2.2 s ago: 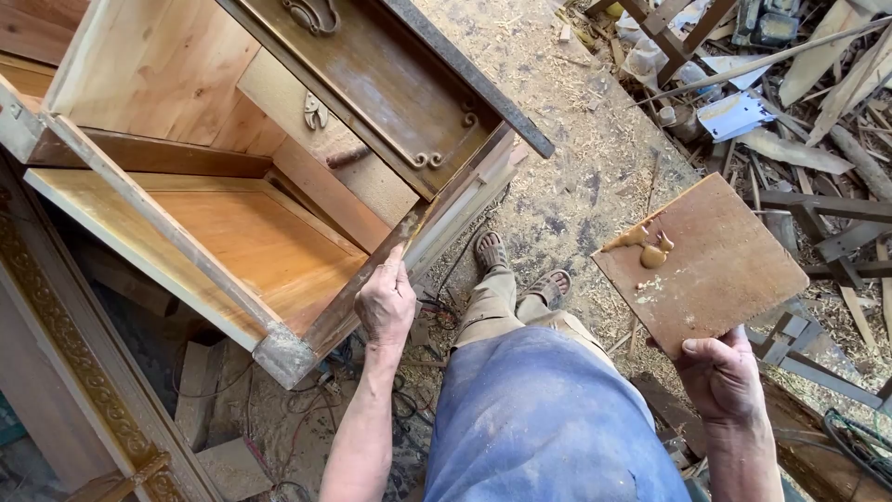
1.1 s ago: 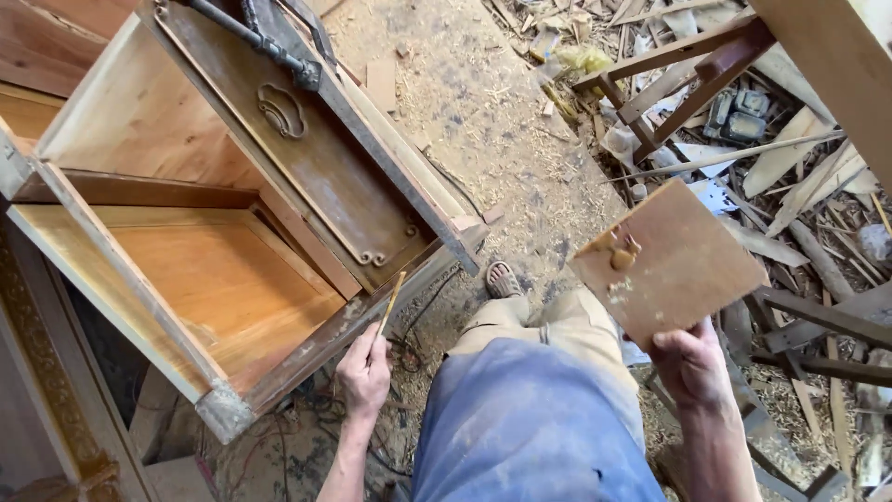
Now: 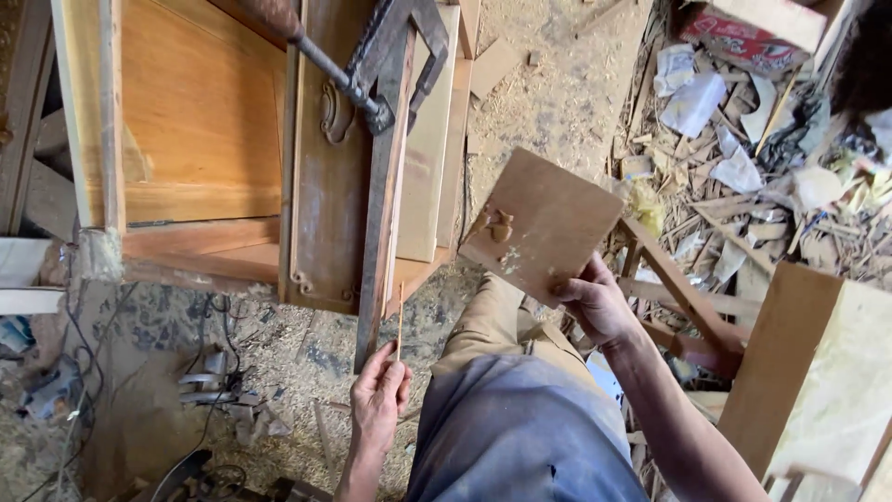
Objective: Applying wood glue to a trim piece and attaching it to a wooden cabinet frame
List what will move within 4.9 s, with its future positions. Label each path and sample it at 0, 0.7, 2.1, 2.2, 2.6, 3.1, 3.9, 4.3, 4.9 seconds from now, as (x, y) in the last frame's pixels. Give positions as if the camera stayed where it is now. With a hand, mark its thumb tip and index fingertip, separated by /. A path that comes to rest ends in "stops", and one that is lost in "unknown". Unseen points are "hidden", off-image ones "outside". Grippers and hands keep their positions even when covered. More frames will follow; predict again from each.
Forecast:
square wooden glue board: (541, 226) (548, 104) (523, 201) (524, 198) (514, 215) (511, 226) (511, 231) (515, 233) (527, 209)
thin wooden glue spreader stick: (400, 332) (410, 272) (399, 335) (395, 345) (393, 369) (378, 385) (384, 367) (390, 338) (392, 270)
left hand: (399, 366)/(394, 341) (416, 301)/(413, 288) (404, 348)/(405, 327) (398, 350)/(402, 338) (401, 380)/(404, 366) (386, 395)/(391, 382) (386, 373)/(392, 362) (394, 341)/(396, 333) (398, 276)/(401, 268)
right hand: (557, 296)/(557, 245) (578, 162)/(571, 129) (538, 252)/(536, 226) (538, 250)/(538, 222) (530, 269)/(530, 241) (527, 280)/(525, 250) (531, 284)/(529, 255) (534, 285)/(534, 257) (546, 258)/(544, 230)

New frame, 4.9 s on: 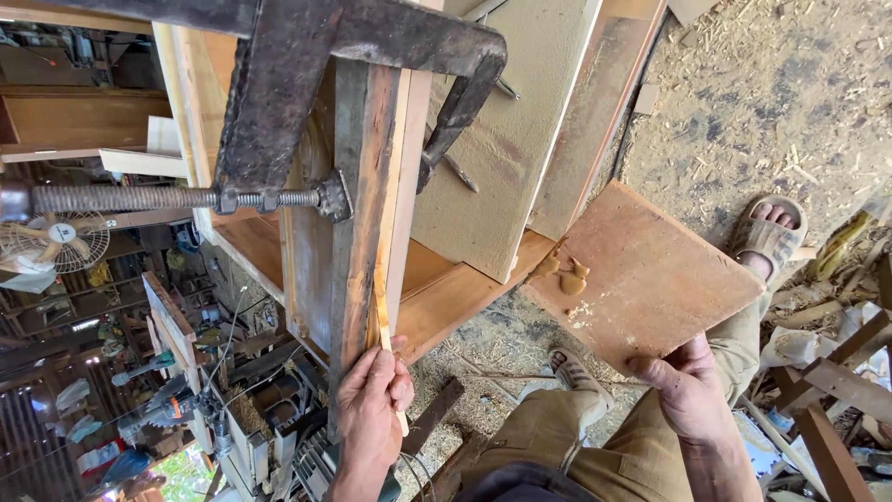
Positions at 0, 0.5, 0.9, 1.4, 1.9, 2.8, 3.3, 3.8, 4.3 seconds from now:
square wooden glue board: (641, 279) (631, 272) (597, 245) (586, 228) (721, 122) outside outside hidden hidden
thin wooden glue spreader stick: (386, 346) (394, 316) (392, 298) (411, 279) (536, 200) (560, 90) hidden hidden hidden
left hand: (387, 357)/(401, 341) (394, 323)/(410, 306) (389, 302)/(410, 288) (407, 297)/(433, 280) (515, 226)/(520, 202) (502, 136)/(517, 113) unknown
right hand: (635, 368)/(657, 321) (629, 355)/(647, 314) (601, 332)/(612, 297) (602, 311)/(607, 269) (747, 242)/(752, 178) outside unknown

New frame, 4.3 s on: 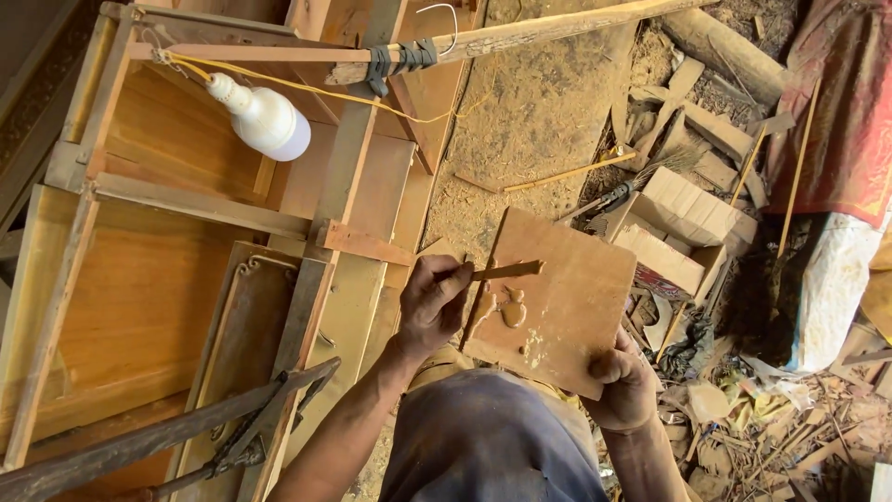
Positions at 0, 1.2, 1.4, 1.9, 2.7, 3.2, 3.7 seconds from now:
square wooden glue board: (549, 303) (584, 288) (572, 296) (572, 306) (557, 306) (579, 288) (569, 292)
thin wooden glue spreader stick: (485, 275) (467, 268) (510, 266) (454, 280) (497, 262) (462, 285) (497, 262)
left hand: (478, 283)/(473, 266) (460, 279)/(468, 278) (491, 272)/(503, 273) (439, 288)/(437, 305) (483, 272)/(490, 263) (443, 293)/(457, 282) (491, 277)/(495, 259)
right hand: (595, 376)/(579, 324) (633, 368)/(616, 316) (623, 370)/(602, 307) (627, 375)/(614, 336) (611, 370)/(590, 314) (634, 362)/(608, 318) (621, 367)/(600, 306)

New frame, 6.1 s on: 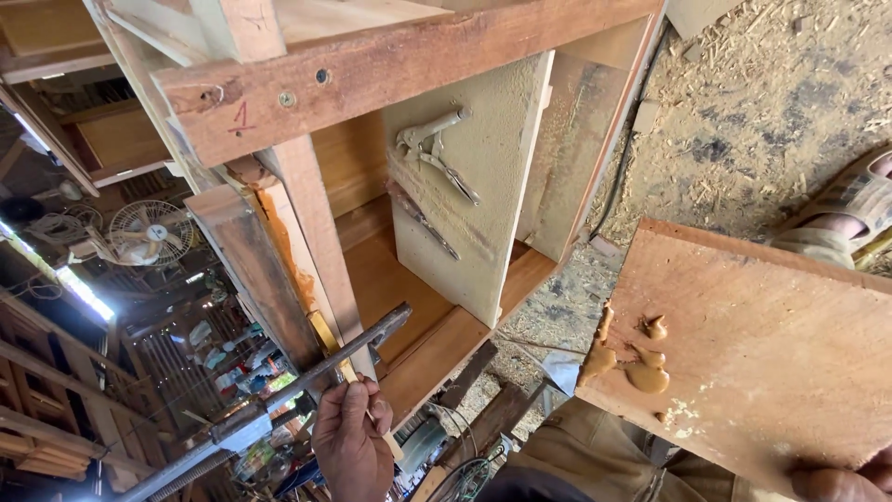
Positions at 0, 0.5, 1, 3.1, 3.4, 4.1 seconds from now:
square wooden glue board: hidden (748, 377) (878, 375) hidden (562, 115) (597, 72)
thin wooden glue spreader stick: (354, 383) (406, 414) (396, 342) (348, 266) (378, 233) (547, 279)
left hand: (357, 387)/(360, 386) (411, 431)/(421, 428) (398, 354)/(395, 336) (361, 295)/(348, 278) (390, 270)/(385, 255) (550, 295)/(543, 282)

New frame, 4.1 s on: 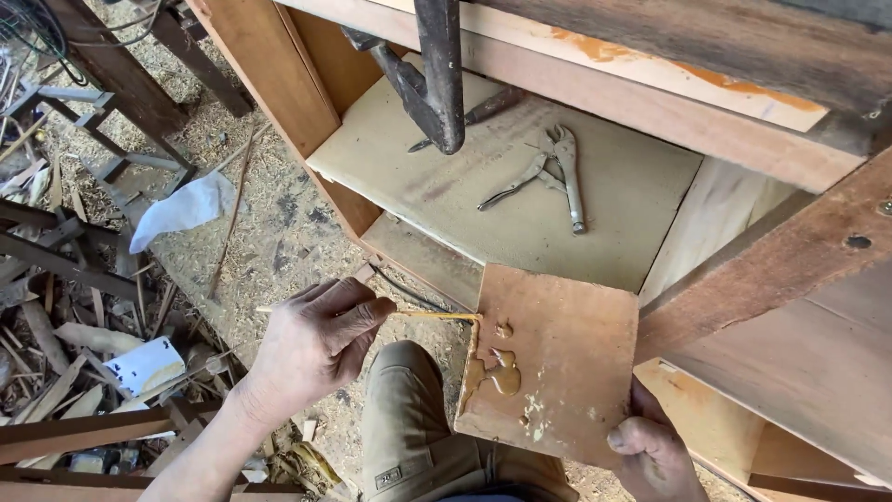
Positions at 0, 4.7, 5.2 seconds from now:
square wooden glue board: (548, 364) (576, 451) (503, 395)
thin wooden glue spreader stick: (390, 315) (819, 209) (686, 227)
left hand: (370, 313)/(388, 312) (845, 224)/(732, 261) (625, 260)/(699, 210)
right hand: (619, 436)/(585, 375) (655, 325)/(694, 391) unknown

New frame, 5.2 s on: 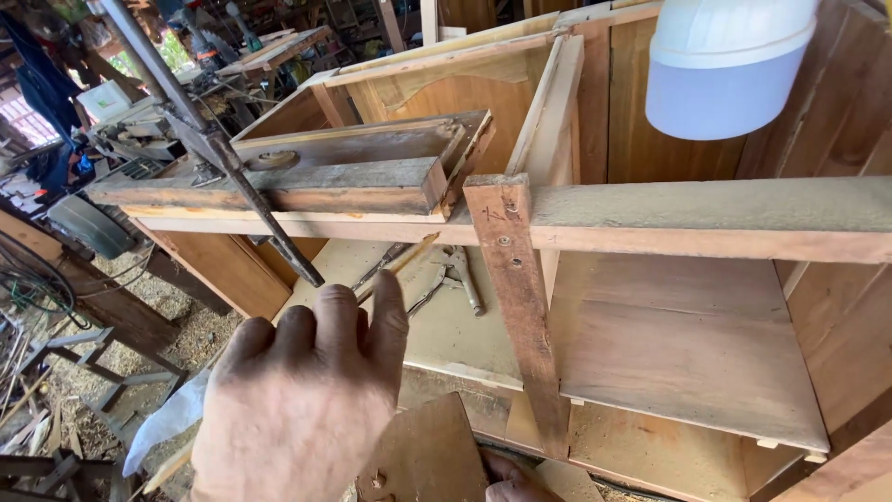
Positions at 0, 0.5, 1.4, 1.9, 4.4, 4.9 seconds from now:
square wooden glue board: (395, 453) (422, 467) (439, 464) (450, 479) hidden hidden
thin wooden glue spreader stick: (374, 290) (419, 240) (326, 397) (400, 273) (401, 263) (449, 272)
left hand: (348, 315)/(375, 280) (394, 286)/(400, 256) (284, 427)/(326, 390) (399, 302)/(401, 264) (405, 282)/(401, 263) (441, 292)/(438, 273)

